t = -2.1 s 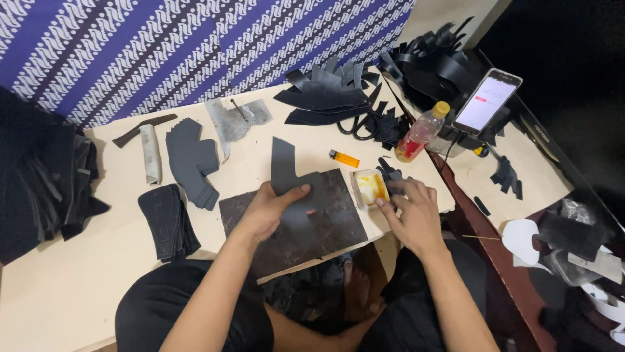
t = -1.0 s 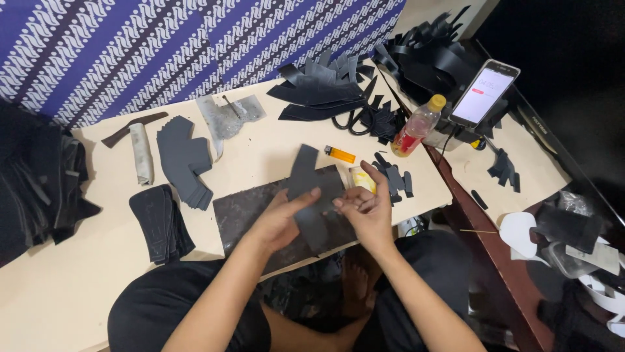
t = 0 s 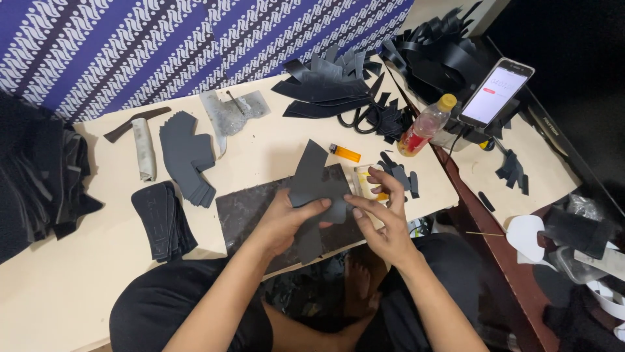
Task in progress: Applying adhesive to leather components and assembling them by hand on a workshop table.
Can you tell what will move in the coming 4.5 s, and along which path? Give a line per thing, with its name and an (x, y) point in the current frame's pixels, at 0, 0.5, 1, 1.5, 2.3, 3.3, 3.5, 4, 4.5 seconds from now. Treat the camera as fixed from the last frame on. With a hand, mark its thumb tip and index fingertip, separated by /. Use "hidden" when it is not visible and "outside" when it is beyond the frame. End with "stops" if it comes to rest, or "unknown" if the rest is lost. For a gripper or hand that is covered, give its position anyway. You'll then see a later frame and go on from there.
dark grey T-shaped leather piece: (312, 198) (312, 199) (312, 199) (310, 200) (313, 200) (306, 203) (290, 160) (297, 135) (294, 136)
left hand: (333, 203)/(329, 194) (329, 200)/(325, 195) (334, 201)/(330, 192) (332, 196)/(327, 192) (331, 203)/(328, 187) (315, 183)/(300, 175) (289, 152)/(281, 145) (297, 138)/(284, 130) (271, 145)/(262, 138)
right hand: (358, 206)/(346, 199) (358, 206)/(342, 197) (362, 205)/(341, 197) (362, 210)/(338, 206) (364, 212)/(344, 211) (417, 170)/(416, 155) (419, 167)/(418, 151) (418, 169)/(420, 154) (364, 193)/(372, 177)

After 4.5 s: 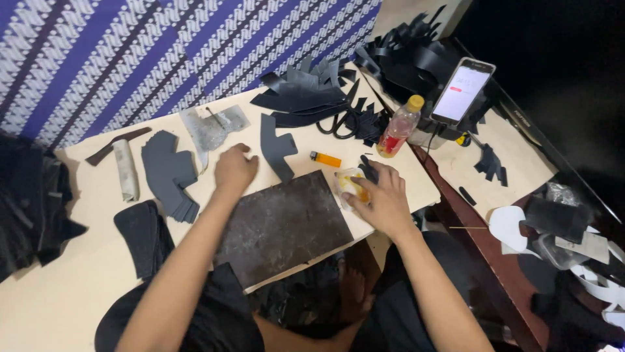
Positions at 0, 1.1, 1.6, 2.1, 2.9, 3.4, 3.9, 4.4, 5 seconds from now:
dark grey T-shaped leather piece: (169, 173) (184, 151) (257, 189) (283, 206) (285, 208) (285, 206) (280, 207) (288, 210) (289, 218)
left hand: (254, 158)/(246, 151) (207, 145)/(183, 142) (289, 198)/(283, 177) (307, 215)/(307, 196) (302, 185)/(301, 186) (313, 200)/(304, 194) (304, 209)/(302, 198) (310, 202)/(304, 200) (302, 199)/(302, 199)
right hand: (346, 198)/(353, 182) (353, 207)/(366, 203) (350, 207)/(360, 215) (334, 219)/(322, 210) (320, 218)/(339, 175) (319, 223)/(338, 181) (335, 216)/(324, 209) (327, 220)/(339, 190) (325, 217)/(339, 192)

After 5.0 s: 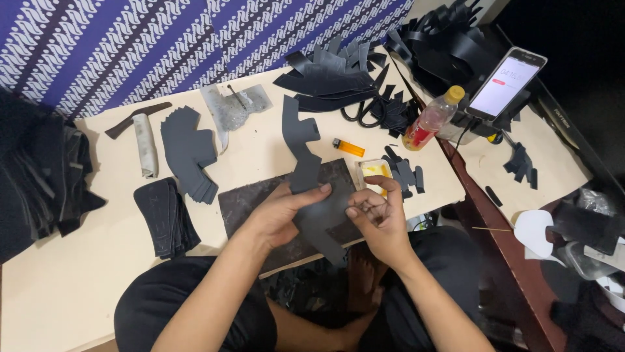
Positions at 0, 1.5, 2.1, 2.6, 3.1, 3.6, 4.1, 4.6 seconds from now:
dark grey T-shaped leather piece: (316, 207) (311, 195) (312, 200) stops
left hand: (331, 188)/(329, 188) (337, 198)/(333, 185) (333, 202)/(332, 193) (334, 208)/(332, 194) (331, 205)/(331, 190) (333, 206)/(334, 193) (334, 214)/(334, 196) (338, 214)/(338, 195)
right hand: (351, 209)/(367, 183) (366, 210)/(355, 198) (361, 210)/(346, 200) (371, 209)/(353, 203) (366, 209)/(346, 204) (365, 211)/(347, 217) (368, 213)/(347, 214) (371, 212)/(348, 210)

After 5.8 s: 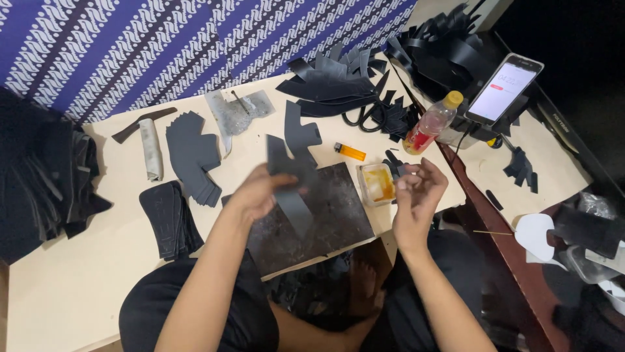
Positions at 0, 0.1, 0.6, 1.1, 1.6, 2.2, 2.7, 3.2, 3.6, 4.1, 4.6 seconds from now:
dark grey T-shaped leather piece: (290, 181) (278, 162) (289, 132) (293, 134) stops
dark grey T-shaped leather piece: (193, 156) (193, 156) (193, 156) (193, 156) (193, 156) (193, 156) (193, 156) (193, 156) (188, 153) (189, 147) (264, 173)
left hand: (300, 179)/(300, 165) (286, 164)/(277, 153) (289, 130)/(280, 125) (291, 137)/(281, 129) (288, 130)/(270, 123) (291, 236)/(284, 245) (280, 231)/(276, 239) (218, 159)/(219, 163) (196, 146)/(160, 143) (195, 146)/(166, 141) (275, 160)/(267, 157)
right hand: (405, 182)/(426, 163) (409, 178)/(428, 159) (417, 176)/(429, 160) (413, 173)/(423, 159) (425, 181)/(414, 174) (360, 201)/(373, 185) (365, 195)/(374, 186) (375, 207)/(390, 212) (377, 203)/(391, 204) (380, 201)/(393, 202) (378, 200)/(390, 196)

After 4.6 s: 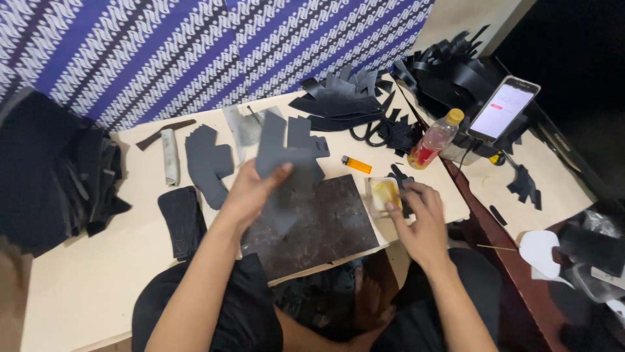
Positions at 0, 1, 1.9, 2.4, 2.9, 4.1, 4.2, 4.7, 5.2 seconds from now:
dark grey T-shaped leather piece: (283, 171) (329, 191) (329, 193) (329, 195) (327, 196) (330, 199) (330, 198) (329, 196) (291, 169)
left hand: (292, 162)/(283, 160) (348, 197)/(344, 186) (355, 207)/(349, 196) (347, 204)/(342, 193) (349, 203)/(341, 194) (348, 210)/(345, 197) (347, 208)/(343, 196) (353, 207)/(347, 195) (296, 164)/(287, 159)
right hand: (386, 205)/(398, 201) (359, 217)/(393, 175) (368, 214)/(358, 203) (370, 213)/(357, 207) (371, 217)/(357, 214) (376, 215)/(363, 208) (379, 213)/(364, 207) (380, 217)/(361, 215) (423, 190)/(425, 174)

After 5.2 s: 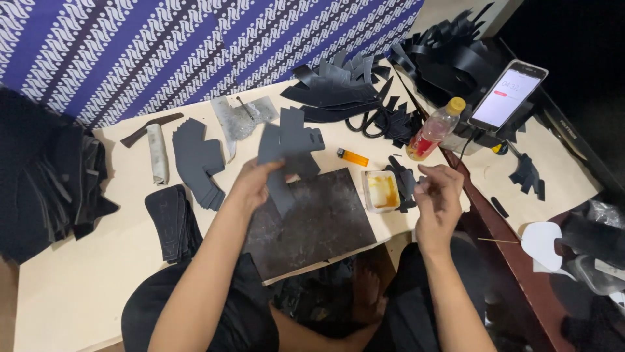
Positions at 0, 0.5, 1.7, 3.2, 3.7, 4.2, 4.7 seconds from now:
dark grey T-shaped leather piece: (280, 166) (292, 136) stops
dark grey T-shaped leather piece: (198, 162) (198, 162) (198, 162) (327, 214) (314, 212) (308, 205) (307, 206)
left hand: (287, 159)/(278, 154) (289, 133)/(281, 122) (258, 134)/(239, 124) (342, 190)/(335, 187) (331, 201)/(326, 188) (328, 211)/(322, 188) (325, 209)/(324, 191)
right hand: (419, 187)/(421, 170) (427, 180)/(430, 163) (422, 182)/(424, 167) (351, 212)/(369, 174) (339, 218)/(363, 182) (351, 217)/(340, 202) (354, 219)/(338, 205)

